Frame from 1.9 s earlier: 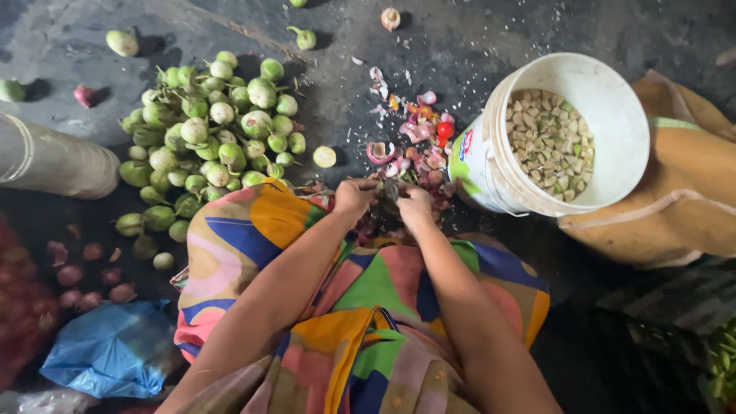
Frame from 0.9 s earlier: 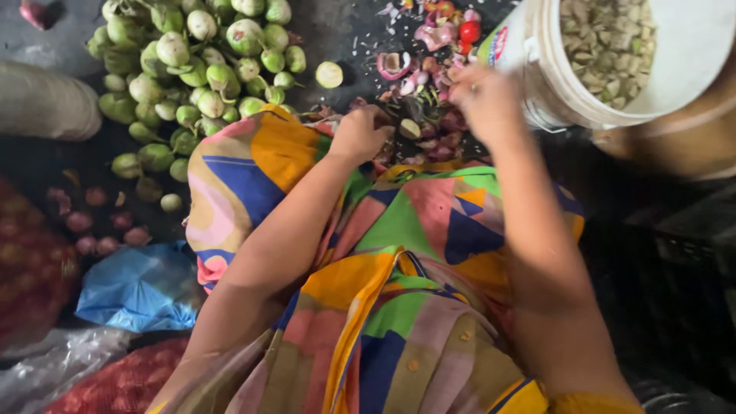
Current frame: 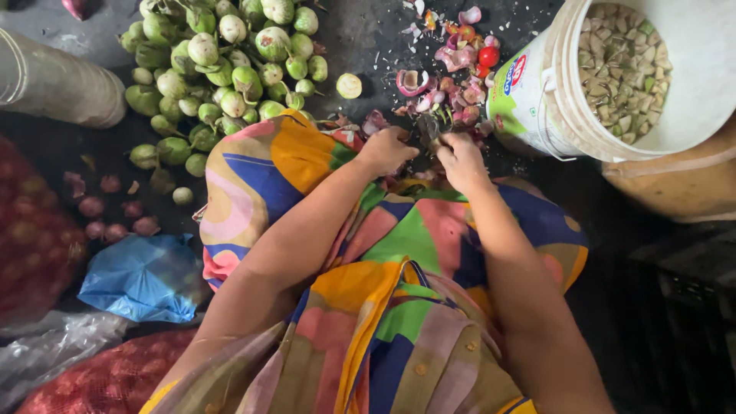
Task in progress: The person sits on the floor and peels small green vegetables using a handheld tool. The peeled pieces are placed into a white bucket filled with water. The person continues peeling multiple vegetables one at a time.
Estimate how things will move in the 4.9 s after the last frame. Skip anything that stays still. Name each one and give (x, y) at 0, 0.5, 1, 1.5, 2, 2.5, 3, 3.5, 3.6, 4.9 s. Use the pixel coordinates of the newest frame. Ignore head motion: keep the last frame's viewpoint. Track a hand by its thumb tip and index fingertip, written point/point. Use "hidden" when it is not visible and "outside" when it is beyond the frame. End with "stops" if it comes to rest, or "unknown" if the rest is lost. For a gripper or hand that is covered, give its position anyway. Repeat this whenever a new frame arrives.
small green eggplant piece: (420, 144) (421, 140) (421, 138) (411, 138) (412, 137) (414, 149) (417, 136) (407, 131) stops
left hand: (414, 152)/(406, 138) (413, 148)/(416, 131) (410, 143)/(414, 129) (411, 139)/(410, 135) (414, 132)/(413, 130) (414, 151)/(415, 143) (413, 138)/(412, 127) (410, 129)/(408, 127) (410, 129)/(408, 129) (413, 136)/(411, 134)
right hand: (437, 146)/(438, 141) (431, 151)/(433, 136) (426, 146)/(427, 138) (421, 135)/(423, 140) (423, 130)/(420, 132) (427, 152)/(426, 140) (430, 145)/(430, 134) (420, 134)/(419, 131) stops

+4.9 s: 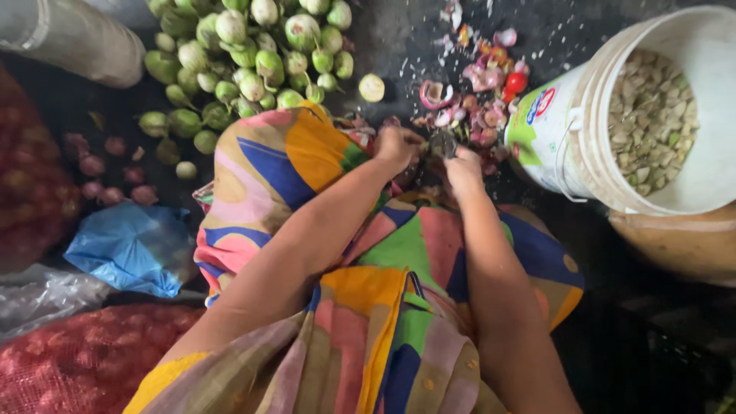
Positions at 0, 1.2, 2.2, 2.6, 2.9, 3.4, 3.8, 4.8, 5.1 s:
halved green eggplant with pale cut face: (371, 87) hidden hidden hidden (382, 109) (382, 100) (387, 82) (397, 105) (401, 102)
left hand: (427, 148)/(425, 145) (379, 106)/(379, 89) (375, 118)/(372, 90) (375, 115)/(369, 89) (379, 113)/(375, 90) (389, 106)/(380, 80) (401, 84)/(387, 54) (406, 107)/(397, 71) (420, 108)/(409, 71)
right hand: (438, 152)/(436, 143) outside (448, 184)/(451, 179) (449, 177)/(459, 172) (494, 188)/(502, 187) (657, 211)/(662, 210) (581, 229)/(613, 221) (474, 204)/(478, 187) (490, 181)/(492, 149)

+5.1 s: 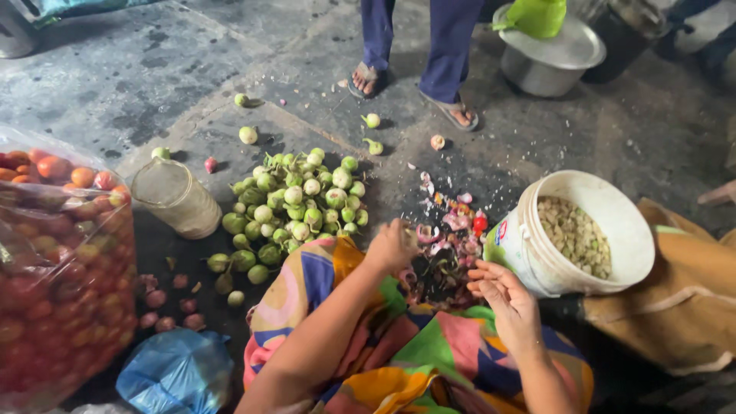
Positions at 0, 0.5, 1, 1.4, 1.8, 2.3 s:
halved green eggplant with pale cut face: (409, 237) (462, 293) (546, 297) (533, 300) (519, 297) (516, 298)
left hand: (419, 246)/(407, 224) (401, 299)/(397, 239) (380, 212)/(371, 189) (363, 106)/(438, 68) (367, 94)/(427, 46) (365, 72)/(418, 23)
right hand: (483, 283)/(478, 263) (482, 271)/(450, 267) (572, 282)/(551, 274) (553, 285)/(529, 279) (529, 281)/(507, 278) (524, 282)/(506, 278)

